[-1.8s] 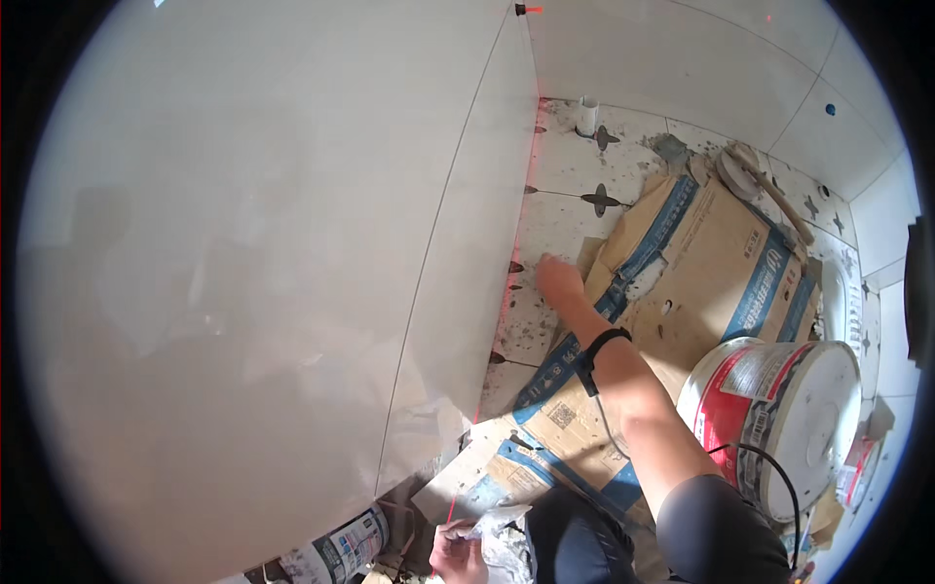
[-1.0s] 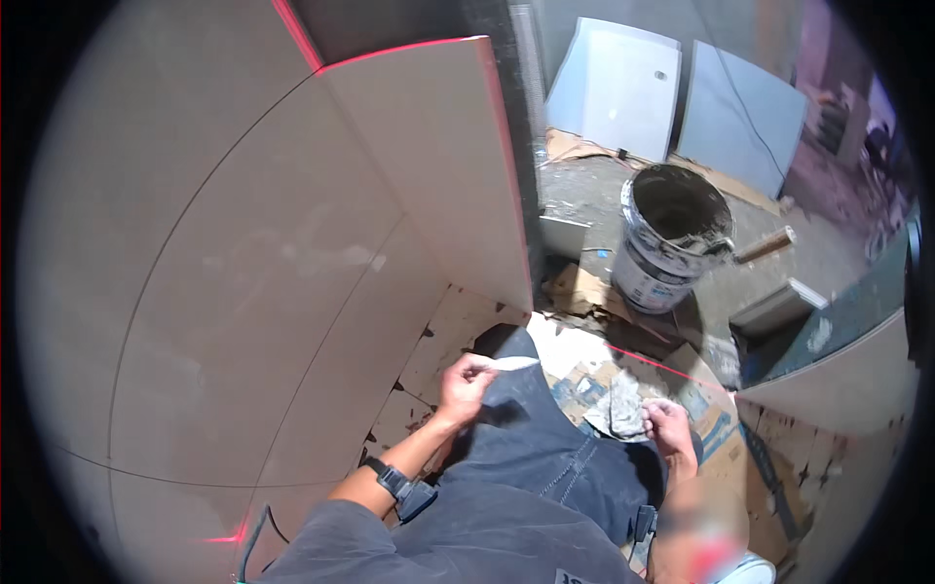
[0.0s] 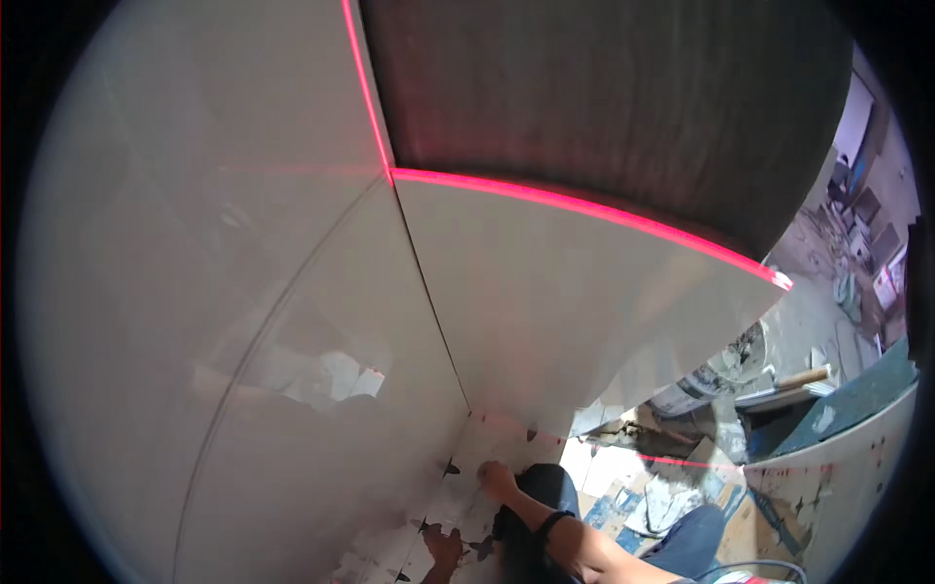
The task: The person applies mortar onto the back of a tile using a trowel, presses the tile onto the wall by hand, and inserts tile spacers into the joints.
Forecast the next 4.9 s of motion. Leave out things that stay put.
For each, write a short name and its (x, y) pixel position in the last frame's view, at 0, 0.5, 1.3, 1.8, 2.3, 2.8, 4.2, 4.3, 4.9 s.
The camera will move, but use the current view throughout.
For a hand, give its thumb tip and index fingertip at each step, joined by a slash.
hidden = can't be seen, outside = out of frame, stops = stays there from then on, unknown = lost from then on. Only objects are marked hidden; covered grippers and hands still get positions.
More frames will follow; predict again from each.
small white tile spacer: hidden hidden hidden (522, 544) (546, 467) (474, 391) (468, 372) stops
left hand: (452, 527)/(442, 525) (560, 502)/(561, 496) (560, 548)/(557, 547) (518, 550)/(510, 544) (419, 137)/(426, 124) (436, 133)/(421, 122) (443, 119)/(444, 107) (443, 119)/(444, 107) (443, 114)/(454, 95)
right hand: (484, 478)/(486, 479) (569, 499)/(562, 505) (571, 558)/(570, 555) (530, 554)/(532, 549) (550, 462)/(545, 466) (478, 390)/(475, 391) (473, 369)/(471, 373) stops

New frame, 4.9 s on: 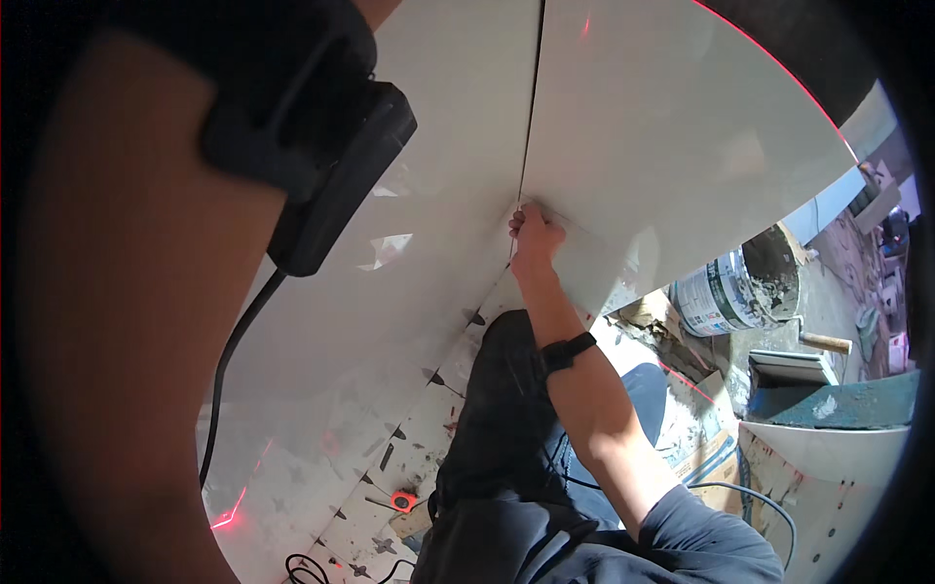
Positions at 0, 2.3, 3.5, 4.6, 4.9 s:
right hand: (525, 205)/(520, 209) (506, 351)/(506, 343) (650, 297)/(654, 296) stops

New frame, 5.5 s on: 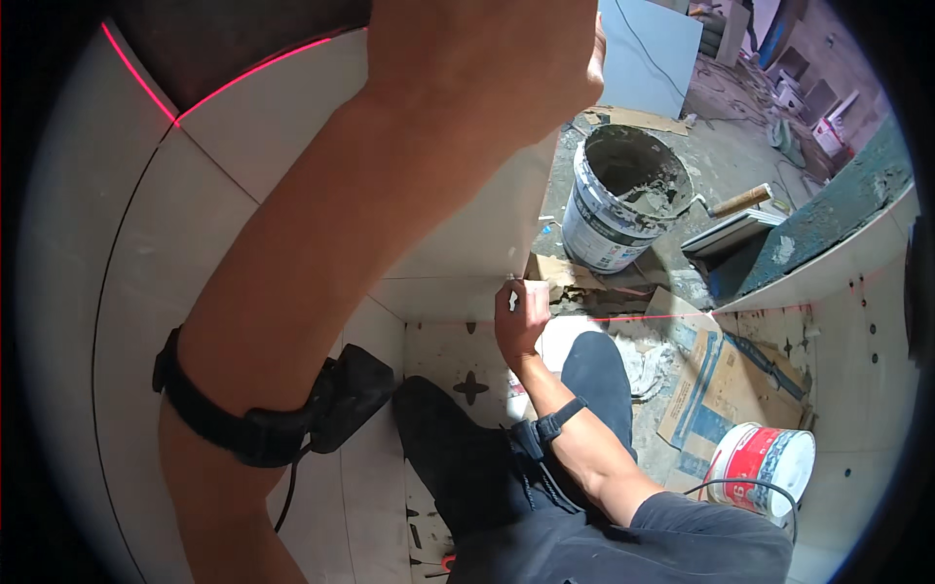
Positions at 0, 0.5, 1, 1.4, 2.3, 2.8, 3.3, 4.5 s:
left hand: (542, 2)/outside outside (601, 37)/outside (407, 394)/(401, 402) (504, 511)/(507, 505) (511, 497)/(511, 502) (476, 437)/(475, 435) (469, 454)/(467, 458)
right hand: (510, 286)/(513, 284) (513, 282)/(517, 277) (514, 281)/(520, 277) (620, 321)/(625, 324) (645, 412)/(646, 407) (647, 410)/(652, 406) (653, 407)/(660, 405) (627, 405)/(625, 411)

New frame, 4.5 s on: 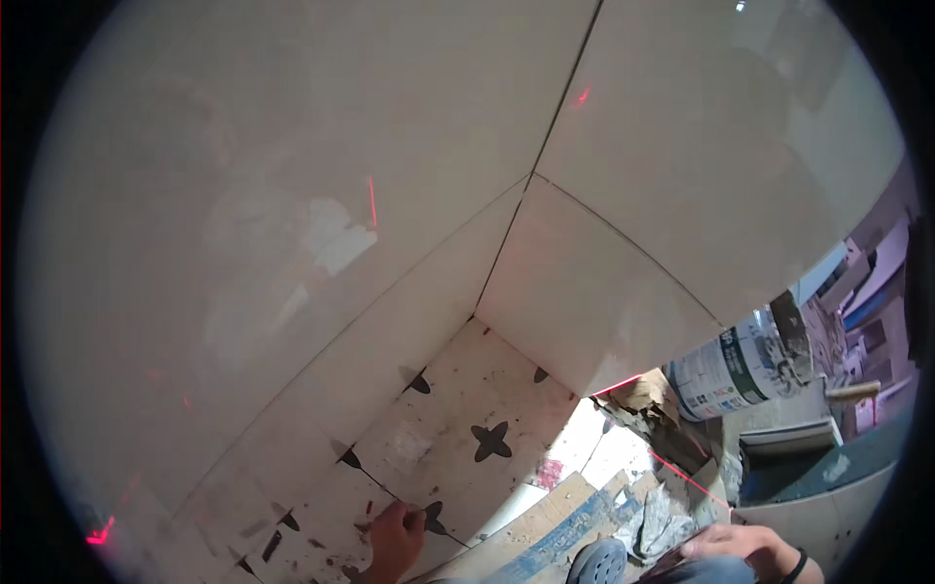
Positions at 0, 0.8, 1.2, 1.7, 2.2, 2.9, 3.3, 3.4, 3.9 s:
left hand: (424, 515)/(417, 517) (455, 492)/(446, 495) (454, 488)/(446, 494) (453, 486)/(447, 494) (450, 486)/(446, 494) (449, 487)/(444, 495) (448, 488)/(444, 494) (449, 488)/(445, 494) (451, 494)/(446, 501)
right hand: (684, 557)/(665, 564) (673, 512)/(674, 510) (667, 512)/(669, 511) (662, 507)/(663, 505) (658, 508)/(660, 506) stops

